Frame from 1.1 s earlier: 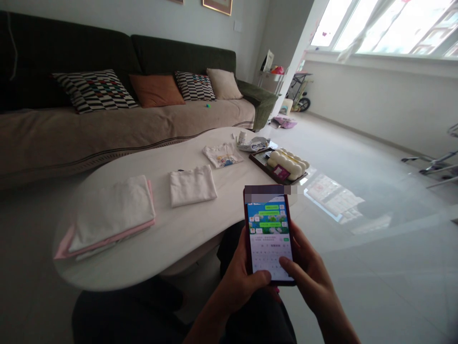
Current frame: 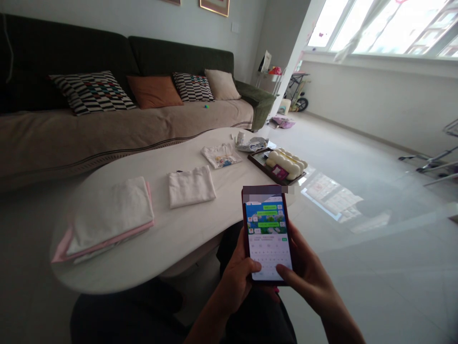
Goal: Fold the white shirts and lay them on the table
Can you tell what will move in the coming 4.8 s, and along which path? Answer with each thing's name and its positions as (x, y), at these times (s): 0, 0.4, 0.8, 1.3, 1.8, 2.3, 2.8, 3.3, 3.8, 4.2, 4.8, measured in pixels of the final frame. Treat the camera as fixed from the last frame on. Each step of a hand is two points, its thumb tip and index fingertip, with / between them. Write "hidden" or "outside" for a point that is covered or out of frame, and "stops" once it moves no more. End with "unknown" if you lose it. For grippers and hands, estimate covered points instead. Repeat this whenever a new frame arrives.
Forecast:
smartphone in a maroon case: (267, 235) (267, 235) (268, 236) (268, 236) (268, 235) (269, 236) (264, 225) (268, 210) (264, 192) (260, 188) (262, 189)
left hand: (260, 269)/(253, 223) (260, 269)/(254, 224) (261, 270)/(253, 224) (260, 265)/(257, 225) (257, 259)/(256, 224) (260, 259)/(257, 226) (252, 238)/(250, 214) (255, 224)/(256, 212) (186, 215)/(190, 213) (179, 200)/(182, 193) (179, 190)/(177, 183)
right hand: (283, 261)/(284, 218) (282, 263)/(284, 219) (279, 250)/(281, 218) (283, 259)/(284, 219) (284, 258)/(285, 221) (283, 238)/(280, 221) (262, 248)/(291, 212) (265, 224)/(283, 199) (263, 202)/(272, 186) (261, 197)/(266, 184) (186, 209)/(185, 191)

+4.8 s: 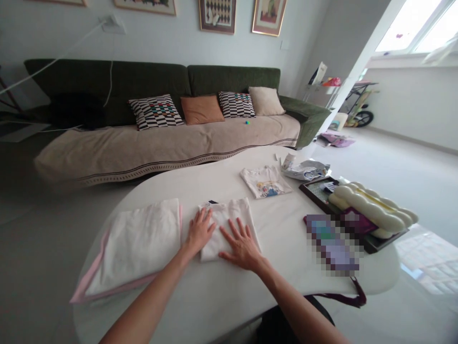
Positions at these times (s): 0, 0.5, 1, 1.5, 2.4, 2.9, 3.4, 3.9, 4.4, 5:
white shirt with navy collar and number 7: (226, 227) (237, 272) (230, 292) (235, 257) (257, 209) (270, 175) (270, 174) (275, 185) stops
white T-shirt with pink print: (138, 243) (138, 243) (138, 243) (138, 243) (138, 243) (138, 243) (138, 243) (138, 243) (137, 242) (182, 235)
left hand: (214, 224)/(213, 212) (206, 257)/(209, 246) (203, 336)/outside (208, 254)/(215, 248) (235, 218)/(226, 201) (262, 183)/(252, 174) (257, 188)/(257, 182) (186, 241)/(177, 224) (163, 254)/(164, 257) (220, 274)/(224, 266)
right hand: (221, 256)/(222, 227) (242, 316)/(221, 293) (236, 264)/(225, 252) (257, 273)/(255, 268) (269, 213)/(262, 201) (281, 173)/(283, 166) (258, 189)/(259, 181) (253, 236)/(253, 221) (250, 267)/(251, 245) (251, 267)/(251, 246)

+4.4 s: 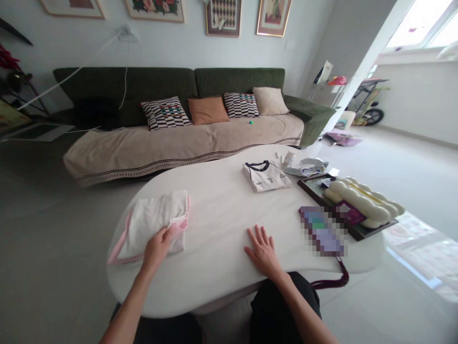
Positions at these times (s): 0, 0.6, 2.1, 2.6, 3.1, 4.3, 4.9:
white T-shirt with pink print: (154, 224) (191, 215) (232, 268) (236, 301) (225, 175) (238, 225) (236, 224)
left hand: (176, 230)/(177, 234) (222, 239)/(224, 236) outside unknown
right hand: (248, 246)/(250, 230) (248, 247)/(250, 230) (274, 301)/(267, 306) outside (289, 103)/(290, 104) (304, 247)/(296, 247) (192, 293)/(197, 271)

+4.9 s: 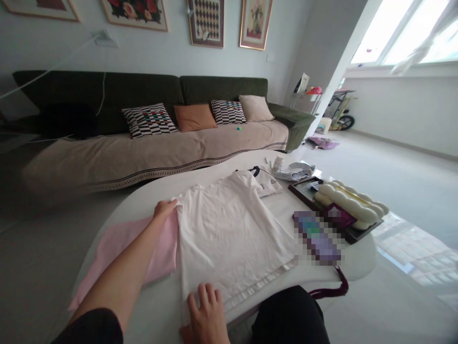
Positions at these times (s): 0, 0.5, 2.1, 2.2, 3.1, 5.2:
white T-shirt with pink print: (229, 237) (231, 234) (229, 239) (229, 238) (243, 233) (236, 242)
left hand: (175, 202)/(171, 203) (170, 197)/(167, 197) (165, 203)/(164, 206) unknown
right hand: (181, 333)/(186, 302) (214, 306)/(208, 299) (196, 327)/(194, 315) (190, 338)/(191, 314) (241, 285)/(237, 283) unknown

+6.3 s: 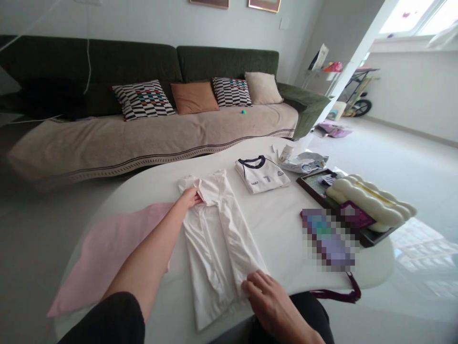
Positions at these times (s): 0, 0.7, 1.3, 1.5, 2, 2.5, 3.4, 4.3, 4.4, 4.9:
white T-shirt with pink print: (218, 244) (220, 243) (222, 241) (222, 240) (221, 240) (221, 241) (219, 238) (218, 257) (220, 250) (221, 267)
right hand: (258, 296)/(246, 297) (247, 301)/(237, 292) (243, 298)/(237, 289) (242, 299)/(237, 289) (244, 303)/(236, 288) (244, 301)/(237, 291) (246, 306)/(236, 277) (275, 319)/(241, 291) (280, 315)/(247, 294) (286, 332)/(255, 325)

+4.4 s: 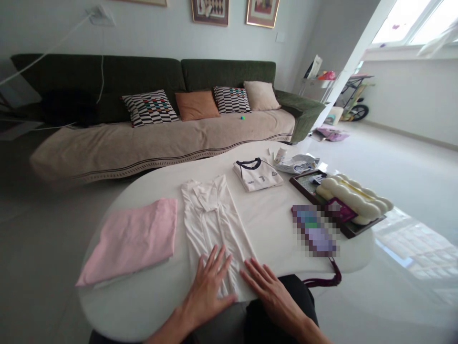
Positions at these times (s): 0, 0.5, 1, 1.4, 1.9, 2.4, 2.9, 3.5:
white T-shirt with pink print: (218, 238) (218, 250) (214, 218) (218, 211) (214, 214) (216, 236) (218, 260) (208, 224)
left hand: (232, 296)/(232, 254) (195, 329)/(222, 305) (197, 205)/(203, 201) (198, 190)/(201, 187) (211, 204)/(210, 193) (210, 225)/(208, 211) (195, 266)/(197, 256) (159, 252)/(166, 245)
right hand: (267, 291)/(240, 273) (270, 300)/(245, 295) (229, 183)/(224, 191) (224, 186)/(224, 185) (212, 206)/(212, 195) (211, 247)/(212, 220) (223, 302)/(200, 279) (207, 207)/(204, 203)

